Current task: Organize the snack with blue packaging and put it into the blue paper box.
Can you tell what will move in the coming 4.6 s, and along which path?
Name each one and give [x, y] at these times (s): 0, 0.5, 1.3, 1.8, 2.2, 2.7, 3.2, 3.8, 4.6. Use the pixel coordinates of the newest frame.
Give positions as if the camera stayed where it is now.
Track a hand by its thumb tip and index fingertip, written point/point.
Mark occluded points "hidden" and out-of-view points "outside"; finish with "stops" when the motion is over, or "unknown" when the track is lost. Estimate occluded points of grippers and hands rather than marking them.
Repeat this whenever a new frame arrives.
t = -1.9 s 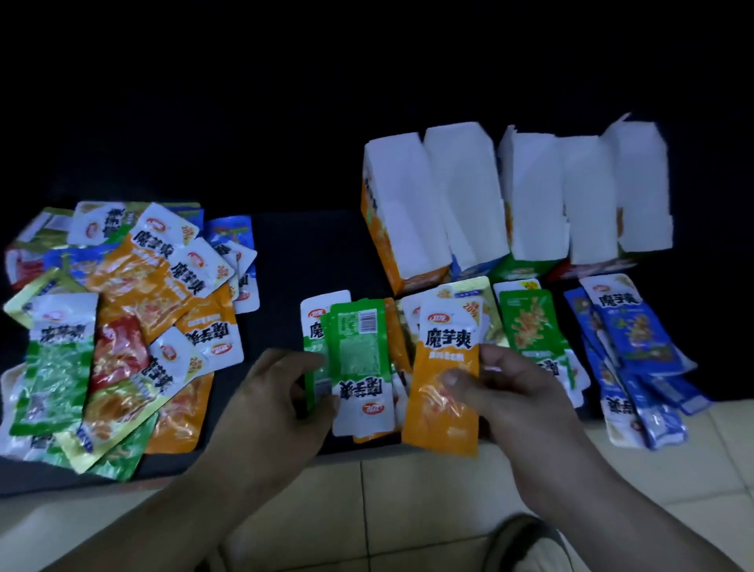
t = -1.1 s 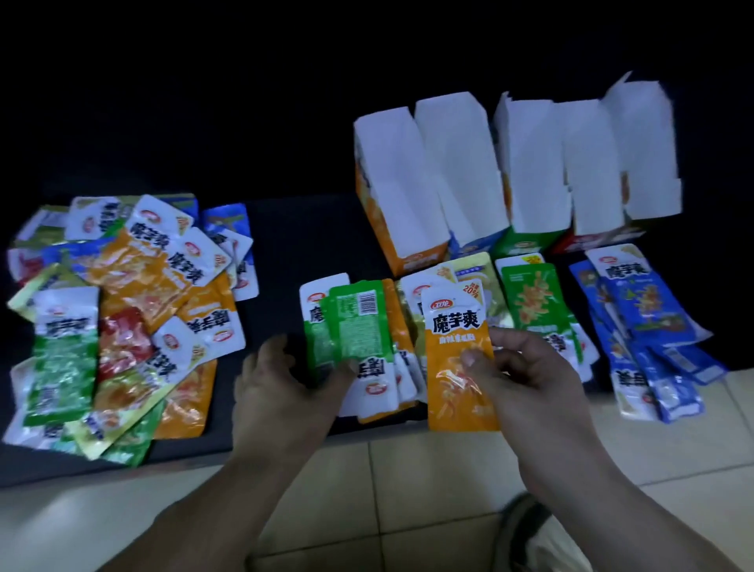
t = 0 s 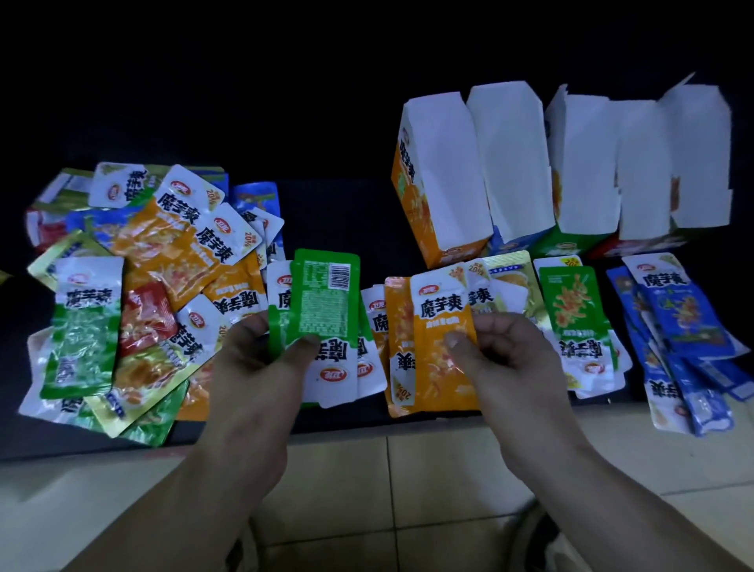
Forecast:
pair of green snack packets: [389, 332] [392, 336] [600, 315] [614, 311] stops
orange snack packet: [445, 340] [423, 328] [389, 310] stops
green snack packet: [84, 326] [84, 326] [84, 326] [84, 326] [84, 326] [84, 326] [91, 319] [20, 294] [103, 314]
pair of orange snack packets: [183, 233] [183, 233] [183, 233] [183, 233] [183, 233] [175, 253] [198, 284] [194, 286] [214, 257]
red snack packet: [146, 317] [146, 317] [146, 317] [146, 317] [146, 317] [146, 317] [139, 320] [110, 315] [113, 315]
gold snack packet with blue stripe: [61, 257] [61, 257] [61, 257] [61, 257] [61, 257] [61, 257] [61, 257] [46, 278] [24, 310]
right hand: [451, 336]/[465, 324] [440, 323]/[436, 324] [617, 329]/[633, 294] [447, 338]/[441, 343] [254, 321]/[248, 304] [113, 257]/[141, 205] [173, 323]/[185, 247] [190, 286]/[189, 247] [241, 279]/[235, 220]

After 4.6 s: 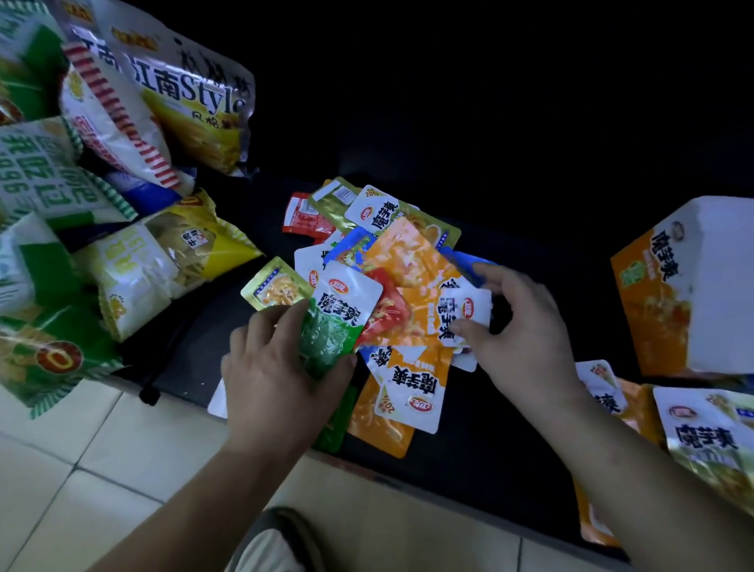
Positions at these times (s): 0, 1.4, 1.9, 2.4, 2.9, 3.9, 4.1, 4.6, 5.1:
green snack packet: [336, 316] [498, 425] [538, 442] [571, 444] outside outside outside hidden hidden
pair of orange snack packets: [424, 289] [630, 465] [619, 444] [623, 424] stops
red snack packet: [379, 307] [379, 307] [379, 307] [379, 307] [379, 307] [379, 307] [379, 307] [325, 322] [322, 343]
left hand: [353, 357]/[303, 308] [521, 425]/[482, 418] [533, 454]/[551, 442] [570, 467]/[572, 437] outside [578, 466]/[593, 444] [482, 434]/[494, 417] [390, 430]/[376, 345] [328, 390]/[311, 357]
right hand: [456, 323]/[473, 267] [670, 463]/[680, 407] [641, 425]/[666, 375] [670, 483]/[665, 455] outside [626, 441]/[619, 432] [539, 414]/[529, 404] [401, 413]/[420, 306] [400, 411]/[424, 306]

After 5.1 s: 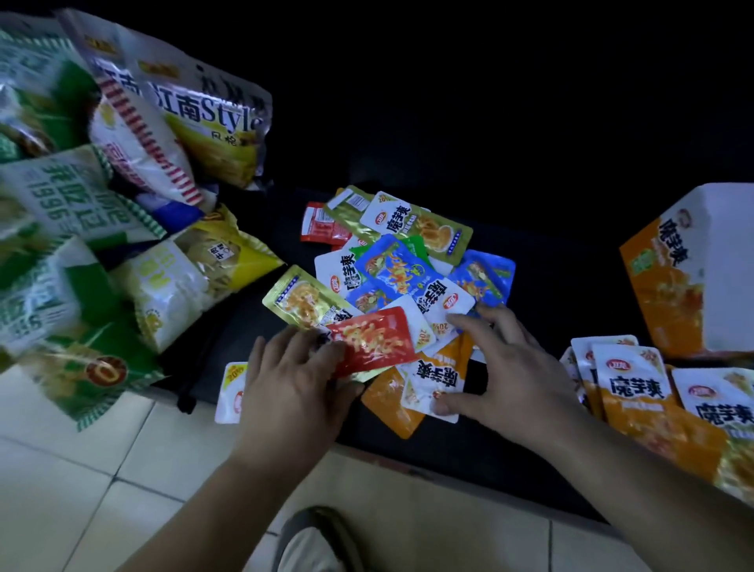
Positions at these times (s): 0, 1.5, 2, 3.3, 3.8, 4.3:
red snack packet: [353, 344] [333, 391] stops
blue snack packet: [412, 280] [450, 317] [469, 308] [518, 389] [561, 389] [561, 393]
blue snack packet: [383, 304] [394, 332] [362, 301] [480, 375] [548, 376] [544, 378]
orange snack packet: [438, 372] [438, 372] [438, 372] [438, 372] [438, 372] [436, 347]
left hand: [357, 389]/[338, 359] [389, 296]/[380, 289] [358, 289]/[357, 276] [476, 339]/[451, 325] [486, 340]/[489, 341] [440, 384]/[406, 324]
right hand: [429, 406]/[445, 304] [466, 345]/[504, 276] [506, 331]/[541, 255] [522, 361]/[511, 342] [531, 395]/[563, 323] [538, 395]/[588, 319]

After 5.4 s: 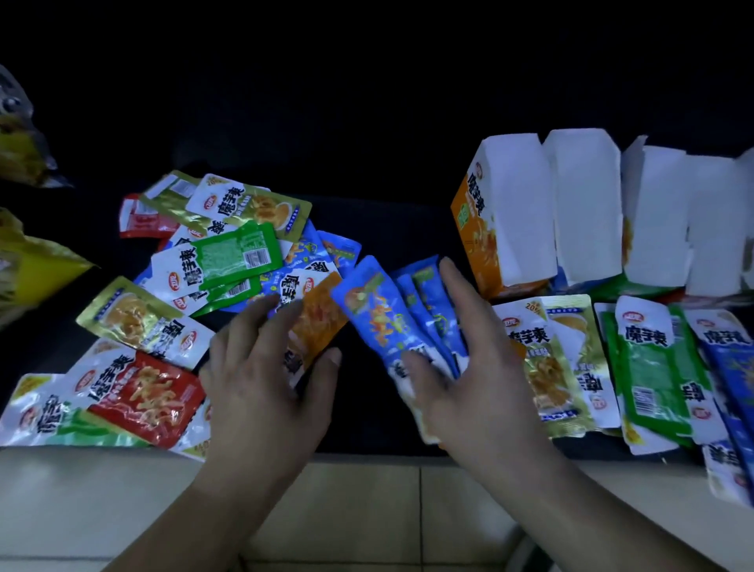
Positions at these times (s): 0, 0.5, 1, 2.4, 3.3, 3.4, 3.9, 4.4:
blue snack packet: [434, 324] [501, 386] [706, 415] outside hidden hidden hidden hidden
blue snack packet: [392, 336] [455, 366] [625, 385] [721, 359] stops
orange snack packet: [309, 328] [317, 343] [317, 343] [317, 343] [317, 343] [317, 343] [307, 350] [303, 349]
orange snack packet: [254, 356] [254, 356] [254, 356] [254, 356] [254, 356] [254, 356] [254, 356] [271, 344]
right hand: [411, 355]/[449, 263] [478, 389]/[480, 324] [662, 414]/[702, 350] [656, 362]/[654, 350] [368, 354]/[370, 321] [325, 360]/[328, 316] [281, 378]/[291, 330] [294, 371]/[307, 316]

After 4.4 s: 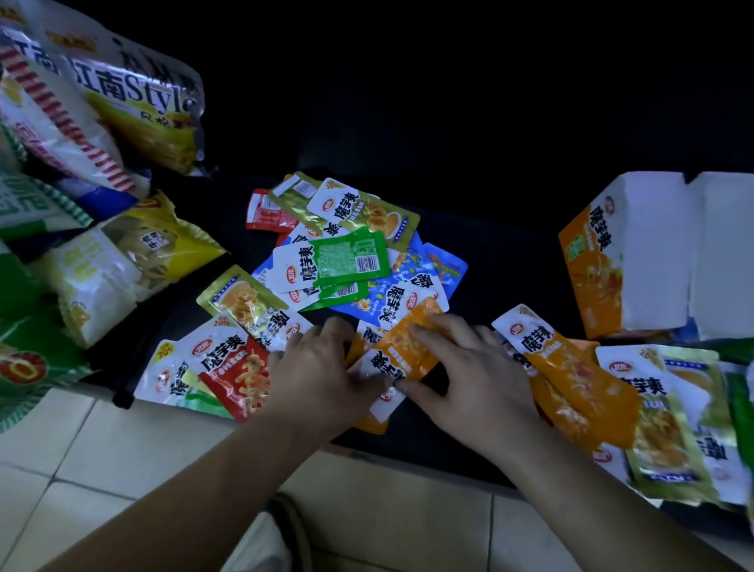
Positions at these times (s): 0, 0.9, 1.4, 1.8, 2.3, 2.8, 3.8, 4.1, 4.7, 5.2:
orange snack packet: [398, 357] [443, 342] [595, 361] [562, 363] [567, 353] stops
orange snack packet: [371, 348] [441, 389] [590, 410] [567, 415] hidden hidden hidden hidden hidden hidden
small bunch of blue snack packets: [415, 283] [415, 283] [415, 283] [415, 283] [423, 307] [400, 348] [418, 363] [429, 372] [407, 349] [443, 355]
green snack packet with barcode: [332, 261] [332, 261] [332, 261] [332, 261] [328, 278] stops
left hand: [392, 371]/[352, 341] [452, 395]/[432, 339] [485, 400]/[484, 369] [471, 391]/[478, 365] [409, 379]/[424, 333] [348, 388]/[360, 374] [402, 395]/[401, 327] [422, 393]/[424, 327] [393, 376]/[370, 301] [414, 359]/[381, 290]
right hand: [399, 380]/[412, 327] [448, 346]/[452, 316] [610, 366]/[635, 327] [581, 369]/[574, 364] [452, 344]/[444, 301] [397, 372]/[413, 336] [435, 405]/[430, 354] [443, 398]/[436, 351] [419, 356]/[443, 299] [456, 367]/[480, 302]

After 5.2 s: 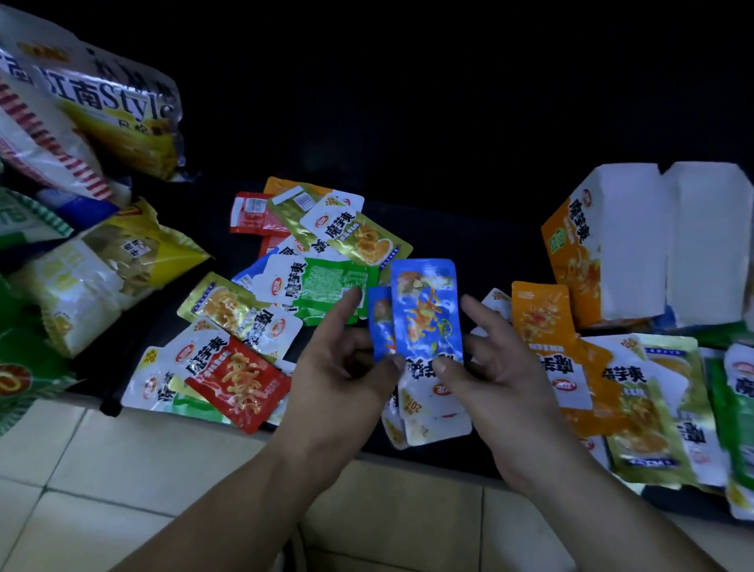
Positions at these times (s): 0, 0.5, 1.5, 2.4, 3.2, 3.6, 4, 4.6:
small bunch of blue snack packets: [422, 351] [602, 380] outside outside hidden hidden hidden hidden
green snack packet with barcode: [316, 281] [316, 281] [316, 281] [316, 281] [313, 287] [315, 304] [324, 321] [290, 323]
gold snack packet: [356, 232] [356, 232] [356, 232] [356, 232] [346, 241] [337, 261] [339, 274] [367, 316]
gold snack packet with barcode: [297, 212] [297, 212] [297, 212] [297, 212] [297, 212] [290, 235] [291, 241] [302, 251]
gold snack packet with blue stripe: [239, 316] [239, 316] [239, 316] [239, 316] [239, 316] [225, 305] hidden hidden
left hand: [396, 357]/[362, 290] [509, 373]/[536, 343] outside [480, 400]/[492, 380] [263, 393]/[235, 335] [285, 381]/[255, 300] [266, 299]/[263, 263] [236, 250]/[245, 250]
right hand: [438, 363]/[459, 297] [549, 390]/[586, 319] outside [526, 385]/[519, 375] [298, 319]/[323, 252] [315, 335]/[333, 236] [313, 351]/[330, 283] [356, 272]/[360, 248]

